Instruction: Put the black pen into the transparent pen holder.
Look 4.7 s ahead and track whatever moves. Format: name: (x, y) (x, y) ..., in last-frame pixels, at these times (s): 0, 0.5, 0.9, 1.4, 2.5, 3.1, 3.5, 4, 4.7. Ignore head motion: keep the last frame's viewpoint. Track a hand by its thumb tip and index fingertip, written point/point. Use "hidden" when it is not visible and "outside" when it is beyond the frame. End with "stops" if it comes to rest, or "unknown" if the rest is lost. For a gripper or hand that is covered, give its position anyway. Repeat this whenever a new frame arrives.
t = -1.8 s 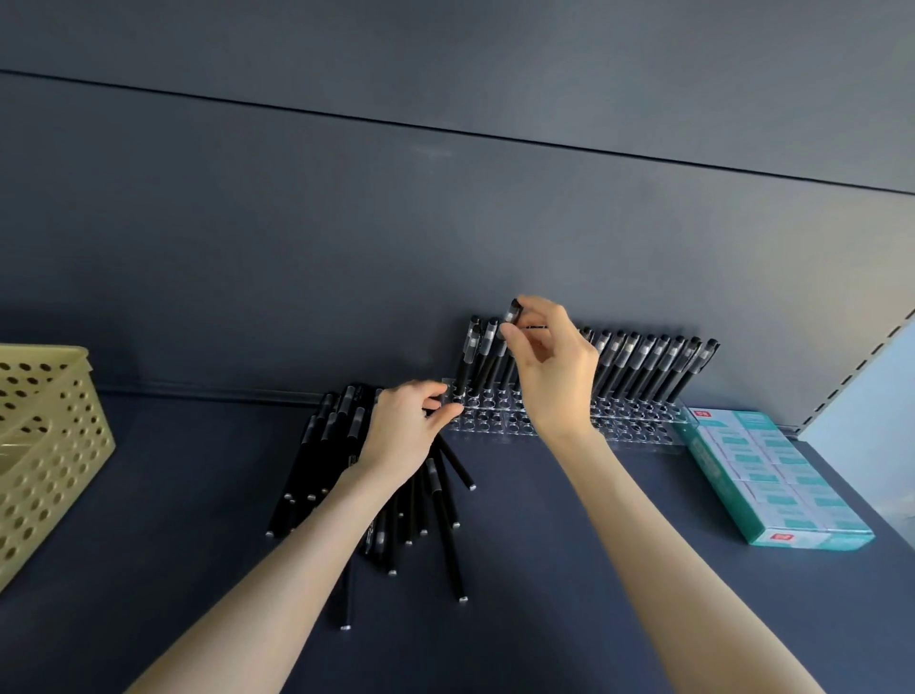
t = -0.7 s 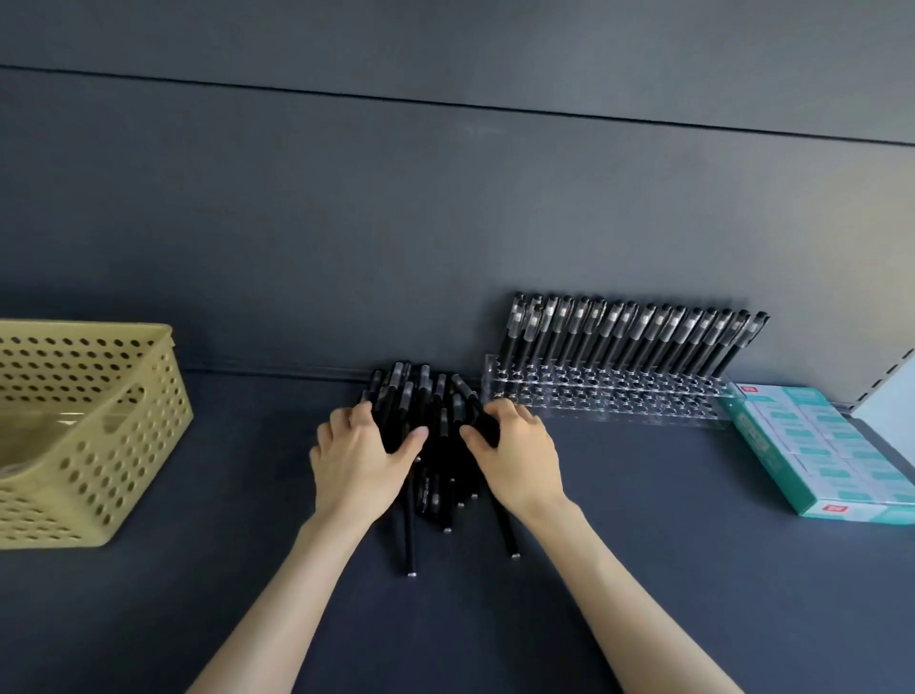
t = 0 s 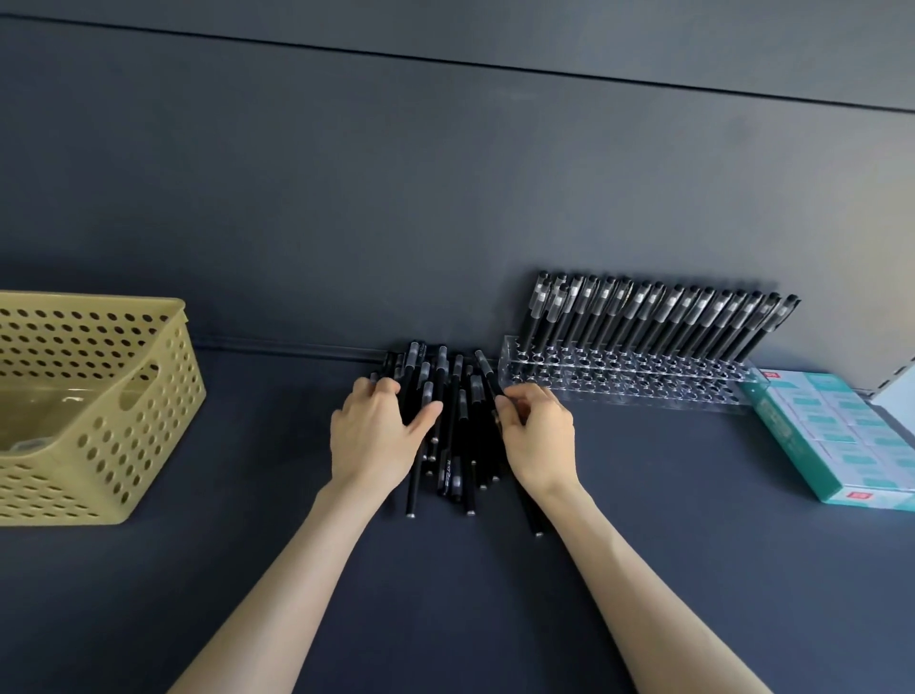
black gel pen: (493, 393) (488, 368) (518, 354) (642, 411) (576, 321) stops
black gel pen: hidden (407, 378) (457, 329) (559, 350) (523, 345) (582, 354) (607, 329) (603, 306) (597, 324)
black gel pen: hidden (393, 413) (442, 390) (555, 410) (528, 404) (562, 422) (555, 419) (539, 400) (564, 372)
left hand: (434, 395)/(392, 383) (414, 368)/(389, 390) (480, 335)/(471, 355) (595, 353)/(604, 365) (548, 345)/(560, 355) (613, 373)/(615, 381) (593, 360)/(596, 378) (556, 356)/(560, 370) (568, 370)/(593, 360)
right hand: (503, 394)/(499, 393) (505, 391)/(497, 389) (539, 384)/(522, 377) (618, 383)/(623, 385) (586, 296)/(590, 269) (600, 323)/(609, 299) (645, 296)/(657, 264) (627, 279)/(634, 249) (614, 307)/(616, 290)

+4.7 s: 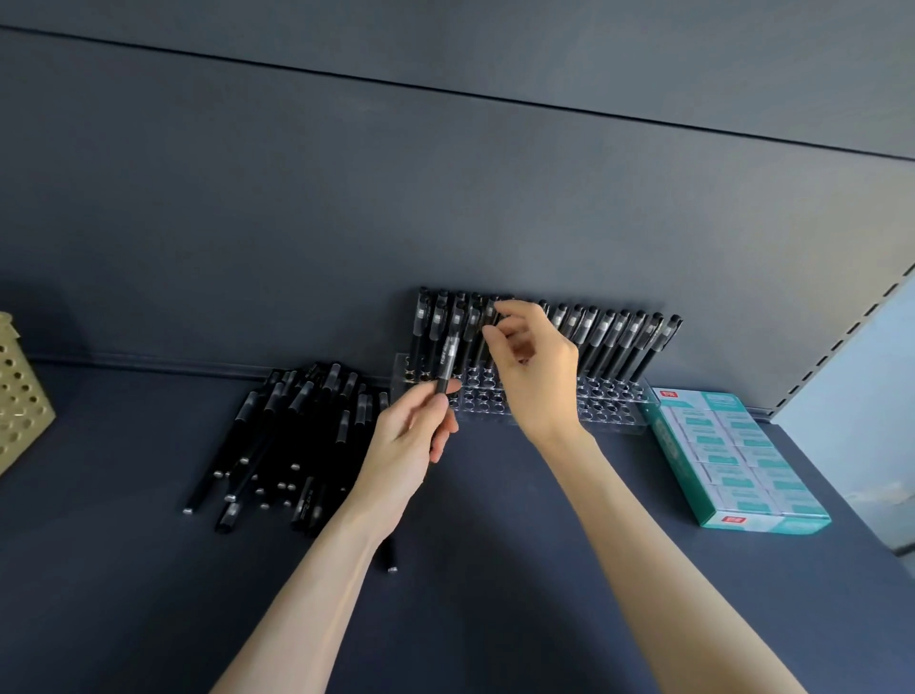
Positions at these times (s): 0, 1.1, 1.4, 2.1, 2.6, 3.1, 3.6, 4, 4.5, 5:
black gel pen: (440, 393) (500, 330) (487, 342) (483, 343) (483, 343) hidden hidden hidden hidden hidden
black gel pen: hidden hidden hidden hidden hidden hidden hidden (307, 450) (387, 409) (584, 441)
black gel pen: hidden hidden hidden hidden hidden hidden (261, 407) (242, 389) (309, 375) (476, 429)
black gel pen: hidden hidden hidden hidden hidden hidden (229, 456) (192, 448) (259, 460) (474, 510)
left hand: (438, 392)/(463, 382) (444, 376)/(396, 345) (441, 378)/(402, 355) (400, 388)/(371, 360) (272, 425)/(227, 409) (267, 426)/(244, 422) (260, 411)/(250, 412) (233, 395)/(233, 421) (311, 387)/(317, 405) (508, 415)/(498, 440)
right hand: (488, 327)/(491, 309) (514, 300)/(521, 279) (498, 317)/(499, 292) (484, 342)/(486, 317) (318, 413)/(342, 395) (304, 401)/(339, 391) (308, 400)/(333, 392) (310, 381)/(324, 378) (437, 354)/(444, 349) (633, 418)/(664, 434)

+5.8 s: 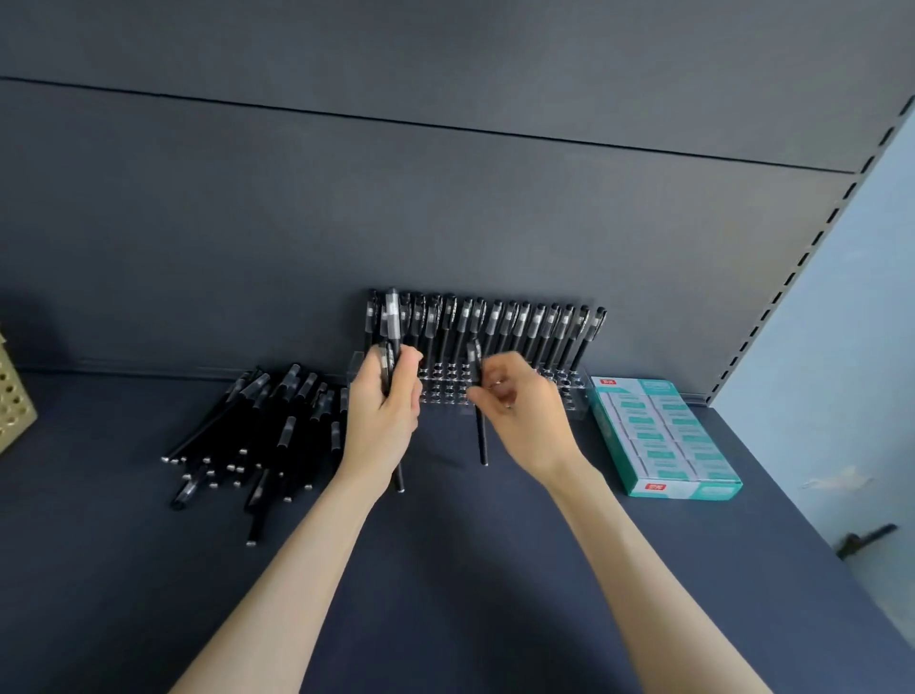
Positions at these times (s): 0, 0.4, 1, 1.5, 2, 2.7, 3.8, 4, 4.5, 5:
black gel pen: (479, 401) (469, 317) (447, 333) stops
black gel pen: (393, 358) (408, 386) (400, 383) (415, 387) (453, 379) (477, 317) (459, 338) stops
black gel pen: (392, 418) (396, 416) (392, 419) (401, 423) (415, 435) (412, 422) (478, 369) (501, 321) (477, 333) (475, 341)
left hand: (414, 344)/(408, 378) (418, 382)/(421, 407) (411, 377)/(425, 396) (425, 384)/(427, 405) (451, 396)/(457, 405) (429, 380)/(446, 387) (438, 403)/(439, 389) (406, 382)/(356, 362) (405, 367)/(351, 347) (405, 368)/(349, 347)
right hand: (469, 386)/(477, 369) (472, 303)/(485, 259) (452, 314)/(455, 281) (453, 326)/(459, 311) (461, 355)/(464, 326) (489, 293)/(500, 266) (499, 337)/(514, 316) (515, 292)/(528, 275) (482, 309)/(488, 292) (486, 328)/(484, 305)

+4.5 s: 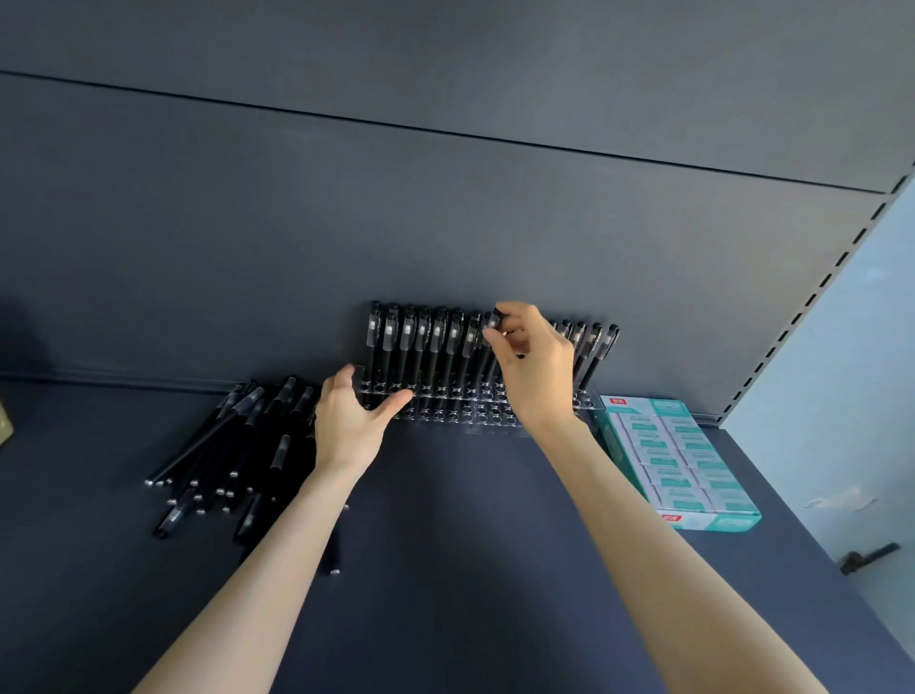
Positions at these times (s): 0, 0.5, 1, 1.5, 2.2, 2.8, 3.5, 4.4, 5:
black gel pen: (485, 352) (482, 359) (466, 356) hidden hidden hidden hidden hidden hidden
black gel pen: hidden hidden hidden hidden hidden (236, 392) (314, 376) (523, 341) (500, 357)
black gel pen: hidden hidden hidden hidden hidden (181, 404) (274, 417) (450, 427) (453, 424)
black gel pen: hidden hidden hidden hidden hidden (180, 404) (270, 408) (441, 427) (444, 424)
black gel pen: hidden hidden hidden hidden (216, 413) (182, 400) (264, 398) (429, 424) (433, 422)
left hand: (407, 385)/(350, 361) (407, 386)/(348, 361) (313, 416)/(303, 408) (225, 425)/(194, 406) (213, 419)/(205, 432) (190, 401)/(185, 418) (309, 419)/(299, 433) (461, 415)/(468, 424) (461, 413)/(475, 420)
right hand: (490, 327)/(496, 308) (494, 346)/(492, 322) (421, 386)/(415, 382) (269, 422)/(287, 408) (240, 404)/(286, 401) (249, 395)/(252, 422) (338, 380)/(339, 370) (540, 322)/(547, 285) (511, 341)/(512, 315)

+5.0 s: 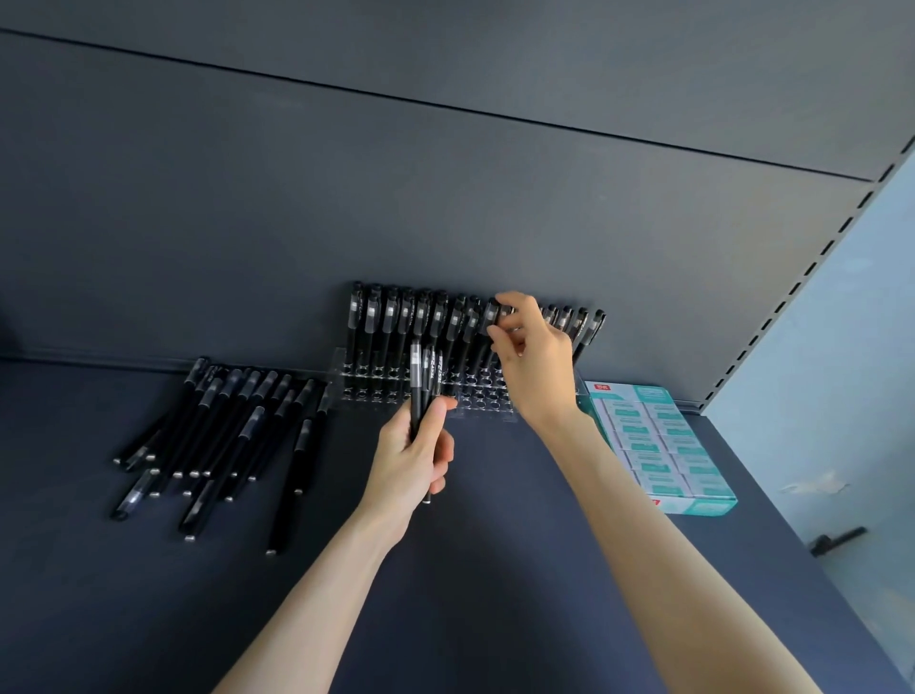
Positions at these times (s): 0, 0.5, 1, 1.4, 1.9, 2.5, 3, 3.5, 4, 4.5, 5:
black gel pen: (435, 408) (441, 406) (475, 409) (535, 330) (498, 338) (501, 340) (501, 340) (501, 340) hidden hidden hidden
black gel pen: (426, 408) (431, 410) (451, 419) (443, 410) (440, 407) (449, 410) (482, 405) (541, 325) (523, 342) stops
black gel pen: (415, 405) (423, 408) (440, 418) (432, 413) (430, 410) (437, 411) (454, 420) (439, 413) (441, 410) (451, 410) (480, 412)
left hand: (443, 396)/(458, 404) (452, 406)/(467, 415) (472, 423)/(482, 436) (453, 407)/(468, 430) (449, 403)/(467, 428) (459, 408)/(474, 430) (475, 420)/(489, 436) (448, 403)/(469, 422) (448, 402)/(470, 424) (446, 407)/(466, 425) (475, 428)/(495, 423)
right hand: (496, 325)/(498, 298) (501, 333)/(501, 309) (481, 388)/(489, 350) (549, 311)/(577, 280) (512, 322)/(517, 293) (502, 352)/(511, 339) (496, 387)/(504, 353) (560, 311)/(572, 281) (529, 328)/(533, 301) (536, 339)/(540, 310) (494, 393)/(498, 376)

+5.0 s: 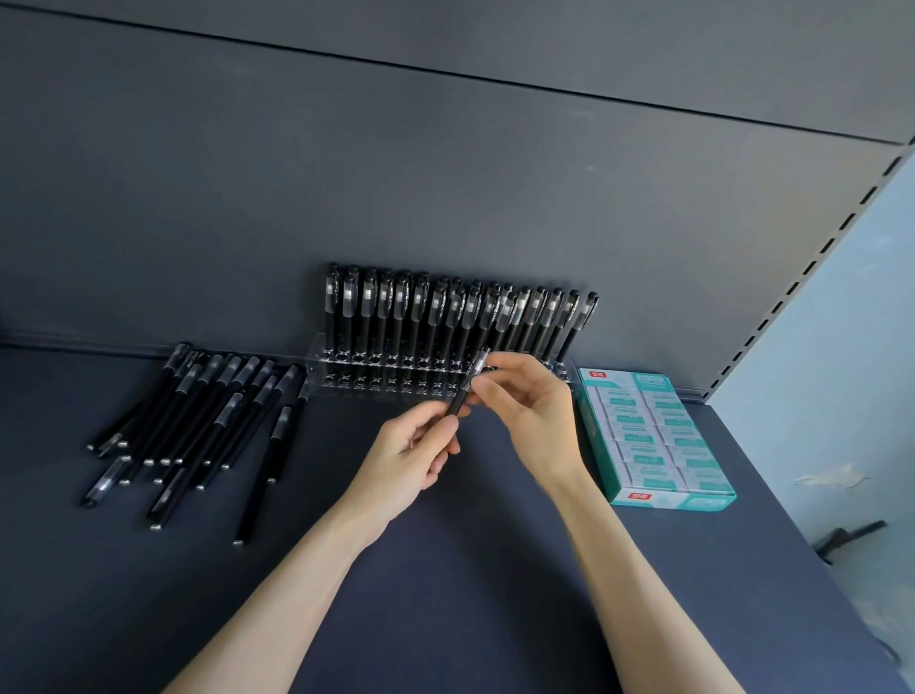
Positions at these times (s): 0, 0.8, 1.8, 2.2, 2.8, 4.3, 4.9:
black gel pen: (457, 401) (548, 315) (517, 334) (515, 336) (510, 335) hidden hidden
bunch of black gel pens: hidden hidden hidden hidden hidden (148, 411) (127, 406)
left hand: (454, 417)/(475, 412) (394, 362)/(312, 331) (385, 356)/(315, 333) (384, 354)/(313, 332) (266, 390)/(258, 384) (152, 381)/(140, 392) (141, 371)/(128, 393)
right hand: (475, 381)/(479, 363) (578, 294)/(595, 263) (530, 316)/(531, 291) (529, 322)/(529, 295) (408, 354)/(403, 353) (207, 372)/(210, 369) (256, 338)/(247, 328)

